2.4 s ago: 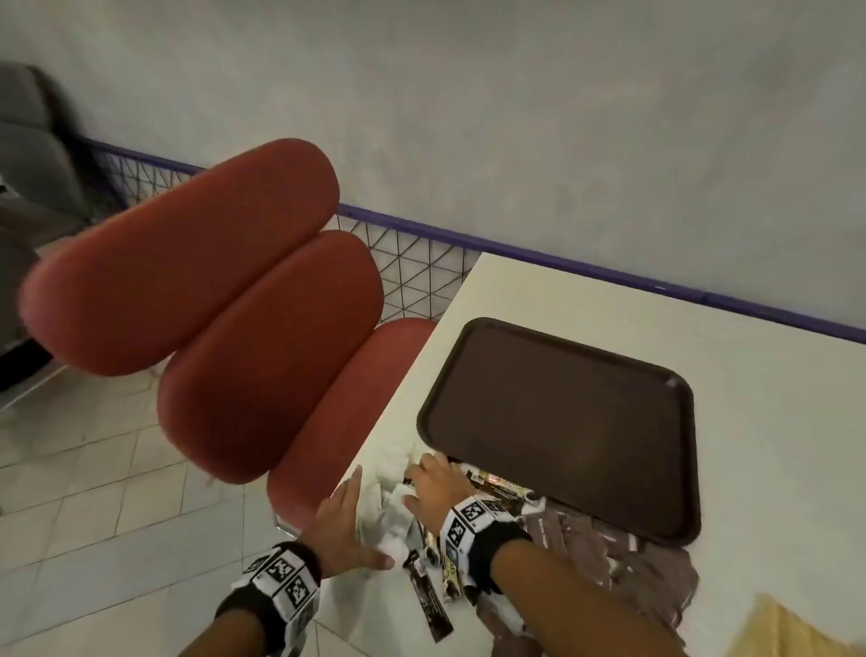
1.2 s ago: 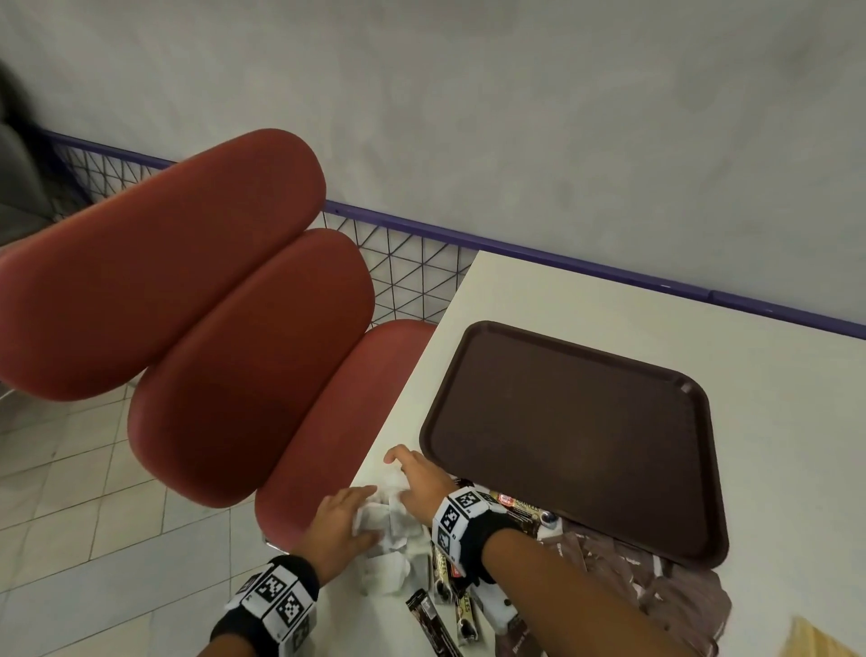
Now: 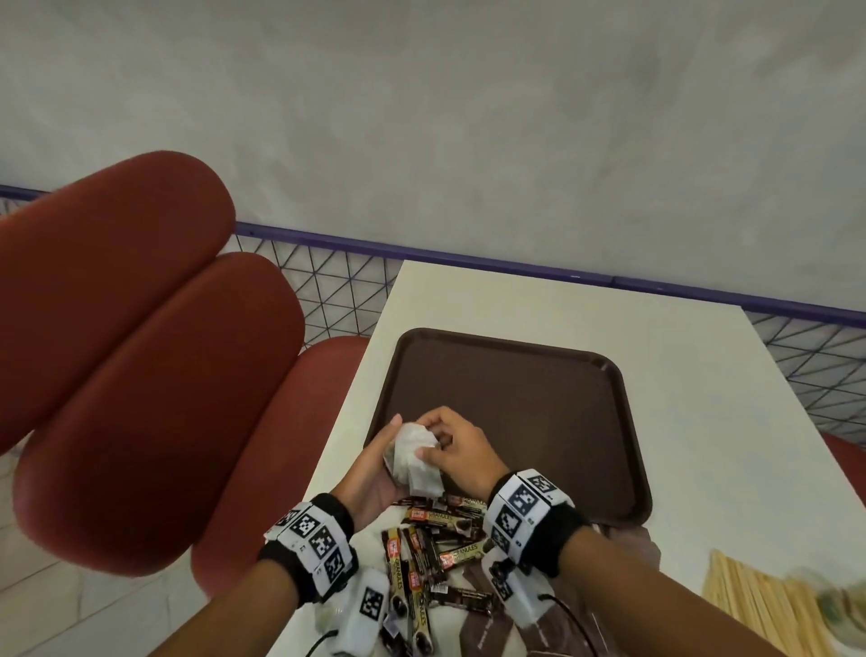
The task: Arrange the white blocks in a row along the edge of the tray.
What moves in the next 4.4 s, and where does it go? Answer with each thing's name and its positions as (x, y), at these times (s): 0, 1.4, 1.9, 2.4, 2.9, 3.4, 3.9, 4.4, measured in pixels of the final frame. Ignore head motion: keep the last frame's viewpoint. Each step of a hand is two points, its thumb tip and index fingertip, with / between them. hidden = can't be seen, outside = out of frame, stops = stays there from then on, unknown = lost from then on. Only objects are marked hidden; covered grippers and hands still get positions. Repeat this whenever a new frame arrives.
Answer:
bunch of white tea bags: (413, 458) (358, 407) (352, 401) (359, 400) (359, 400) (350, 408) (345, 399) (342, 399)
left hand: (406, 421)/(435, 431) (365, 411)/(367, 391) (366, 403)/(358, 388) (367, 402)/(360, 383) (370, 403)/(365, 383) (352, 409)/(359, 391) (350, 401)/(351, 387) (348, 403)/(349, 388)
right hand: (416, 449)/(415, 426) (443, 344)/(429, 334) (430, 356)/(423, 337) (426, 365)/(409, 365) (399, 408)/(383, 400) (425, 372)/(420, 352) (429, 360)/(416, 353) (429, 364)/(416, 353)

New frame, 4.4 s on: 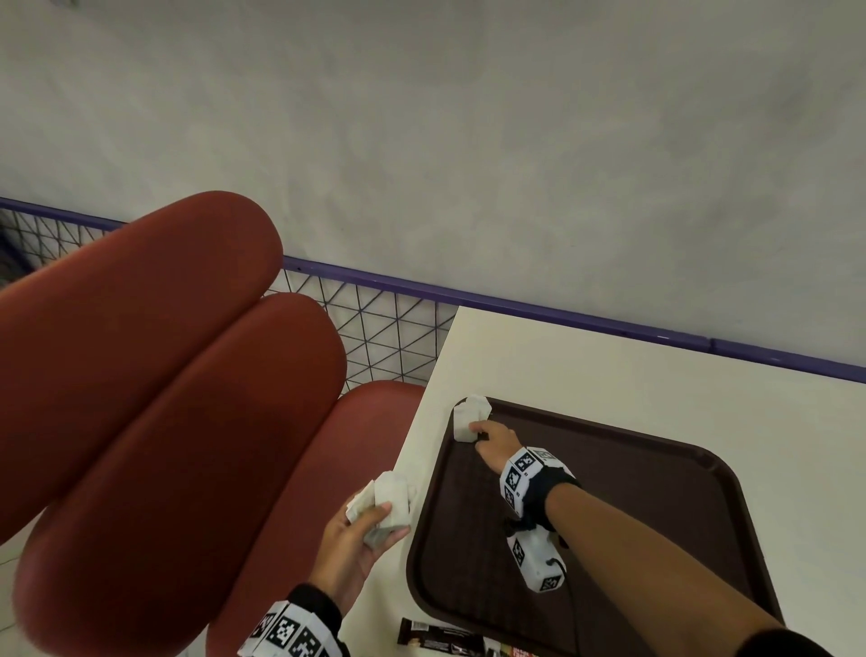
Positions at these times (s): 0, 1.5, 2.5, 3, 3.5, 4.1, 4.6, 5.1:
bunch of white tea bags: (384, 503) (411, 504) (380, 507) (394, 508) (402, 509) (403, 509) (388, 511) (385, 509)
white tea bag: hidden (442, 504) (464, 441) (463, 445) (463, 445) (463, 445) hidden hidden
white tea bag: hidden hidden hidden hidden (433, 511) (432, 505) (459, 452) (460, 458)
left hand: (391, 509)/(393, 485) (421, 500)/(423, 485) (397, 504)/(392, 483) (403, 504)/(401, 487) (421, 507)/(414, 493) (425, 512)/(417, 494) (408, 505)/(406, 494) (397, 498)/(403, 490)
right hand: (487, 447)/(471, 428) (460, 506)/(447, 480) (481, 455)/(462, 430) (474, 473)/(470, 448) (444, 500)/(457, 500) (447, 507)/(437, 484) (469, 463)/(462, 440) (468, 472)/(465, 449)

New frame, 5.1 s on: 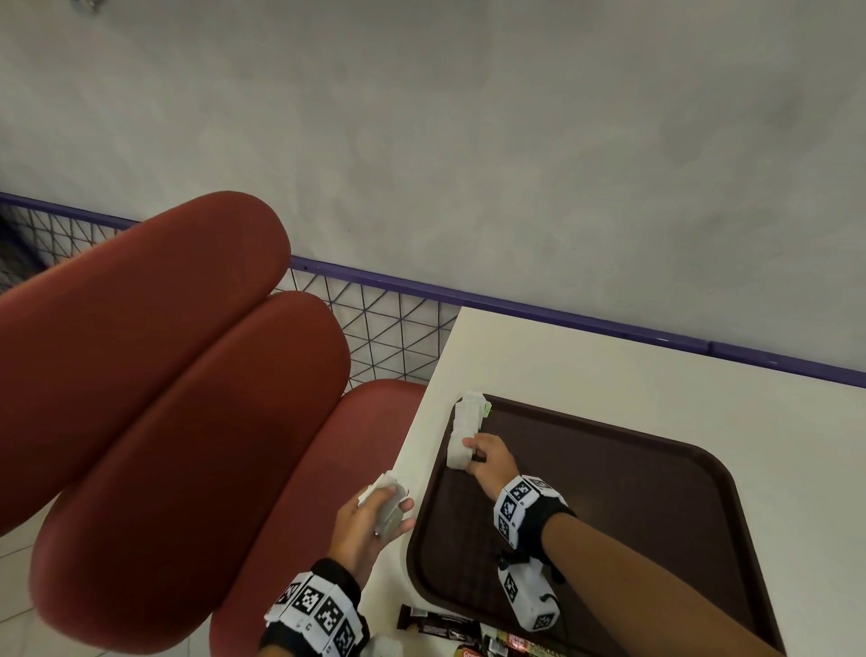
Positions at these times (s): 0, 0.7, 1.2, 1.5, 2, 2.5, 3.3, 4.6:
bunch of white tea bags: (387, 499) (401, 507) (414, 513) (410, 519) (402, 499) (413, 478) (378, 491) (423, 506)
white tea bag: hidden hidden (434, 487) (442, 475) (463, 478) hidden hidden hidden
left hand: (398, 488)/(405, 481) (419, 487)/(416, 482) (427, 495)/(434, 487) (429, 498)/(432, 494) (430, 493)/(426, 480) (442, 477)/(438, 470) (385, 487)/(390, 470) (448, 502)/(446, 489)
right hand: (468, 467)/(465, 444) (436, 473)/(434, 463) (440, 485)/(443, 481) (451, 465)/(458, 463) (467, 465)/(461, 462) (457, 475)/(461, 454) (480, 472)/(472, 467) (453, 477)/(456, 472)

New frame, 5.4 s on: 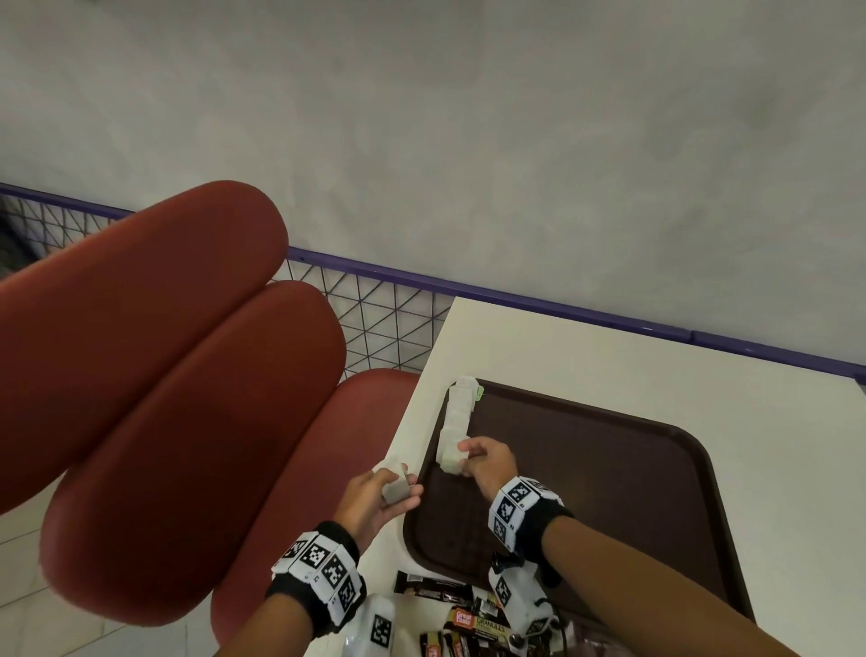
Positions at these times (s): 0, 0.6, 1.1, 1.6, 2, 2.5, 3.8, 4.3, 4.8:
bunch of white tea bags: (394, 484) (391, 480) (413, 484) (421, 486) (405, 484) (377, 475) hidden hidden hidden
white tea bag: hidden hidden hidden (434, 464) (449, 463) (440, 475) (441, 489) hidden hidden
white tea bag: hidden hidden hidden hidden hidden hidden (415, 471) (443, 471) (437, 496)
left hand: (398, 476)/(410, 471) (403, 472)/(405, 467) (427, 476)/(422, 469) (426, 475)/(425, 473) (412, 470)/(412, 471) (389, 474)/(388, 467) (418, 472)/(417, 482) (407, 471)/(398, 453) (380, 480)/(373, 464)
right hand: (466, 464)/(458, 448) (447, 471)/(445, 450) (431, 464)/(429, 458) (442, 465)/(455, 457) (452, 460)/(450, 444) (449, 478)/(442, 454) (423, 462)/(429, 458) (459, 472)/(447, 465) (459, 500)/(441, 493)

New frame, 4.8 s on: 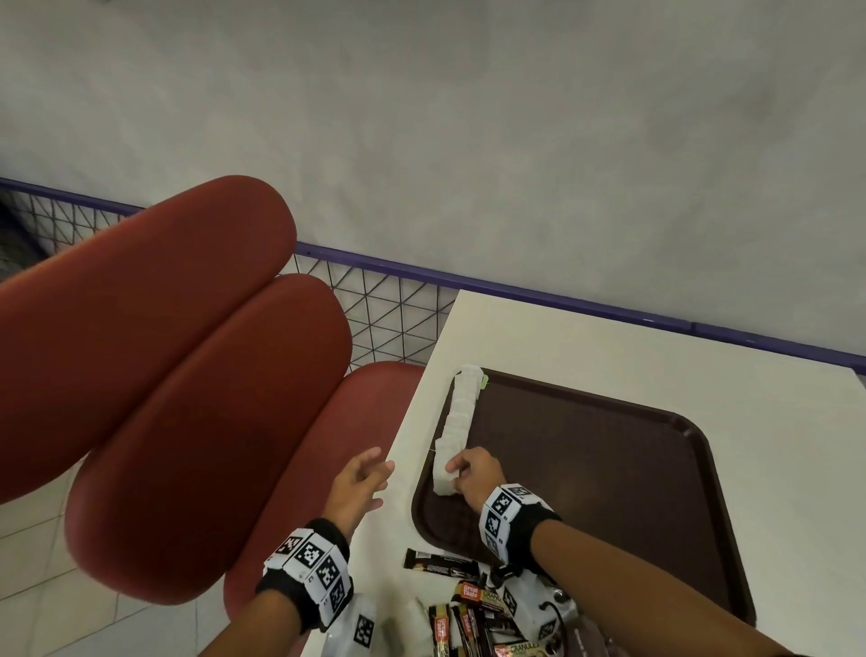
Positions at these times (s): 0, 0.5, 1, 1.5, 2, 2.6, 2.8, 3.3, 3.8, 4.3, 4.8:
white tea bag: hidden (390, 637) (390, 637) (401, 625) (442, 554) (439, 535) (441, 527) (444, 522) (442, 520) (469, 491) (443, 479)
small bunch of white tea bags: hidden outside outside outside (396, 626) (405, 535) (414, 522) (414, 515) (414, 505) (394, 488) (374, 487)
left hand: (390, 462)/(383, 448) (383, 504)/(390, 494) (373, 646)/(369, 630) outside (392, 629)/(394, 620) (411, 533)/(409, 525) (429, 531)/(424, 505) (427, 514)/(422, 499) (429, 503)/(425, 491) (398, 489)/(392, 477) (378, 498)/(368, 479)
right hand: (466, 482)/(448, 475) (461, 481)/(453, 467) (414, 594)/(404, 572) (423, 604)/(408, 583) (447, 551)/(429, 536) (434, 529)/(434, 506) (434, 521)/(433, 498) (448, 507)/(444, 503) (447, 504)/(445, 501) (474, 486)/(464, 477) (454, 491)/(447, 468)

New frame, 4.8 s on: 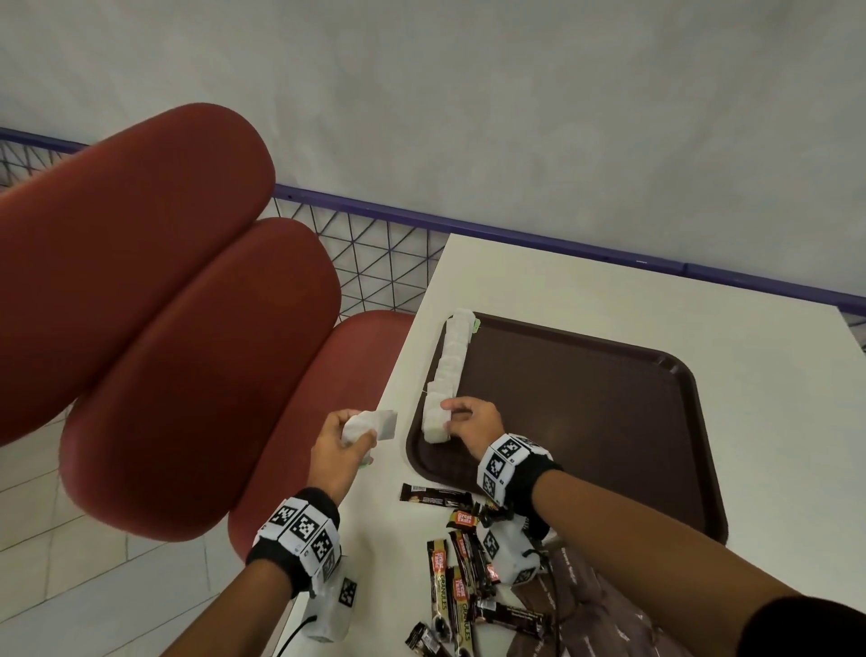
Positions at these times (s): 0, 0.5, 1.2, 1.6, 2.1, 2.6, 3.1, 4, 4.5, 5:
small bunch of white tea bags: (369, 427) (372, 426) (393, 430) (391, 428) (392, 446) (380, 438) (372, 442) (400, 447) (441, 440) (436, 449)
white tea bag with green tag: hidden hidden (423, 431) (435, 427) (450, 433) (459, 443) (439, 441) (436, 445) hidden hidden
left hand: (374, 436)/(363, 418) (376, 438)/(365, 419) (401, 433)/(405, 422) (411, 425)/(401, 404) (400, 437)/(406, 424) (389, 436)/(404, 426) (381, 435)/(390, 420) (408, 429)/(403, 405) (411, 425)/(409, 407) (404, 441)/(412, 431)
right hand: (448, 429)/(441, 407) (450, 434)/(432, 421) (427, 425)/(417, 415) (454, 421)/(444, 417) (467, 428)/(454, 426) (469, 442)/(468, 416) (453, 440)/(444, 426) (430, 431)/(425, 418) (459, 441)/(453, 436) (451, 461)/(444, 445)

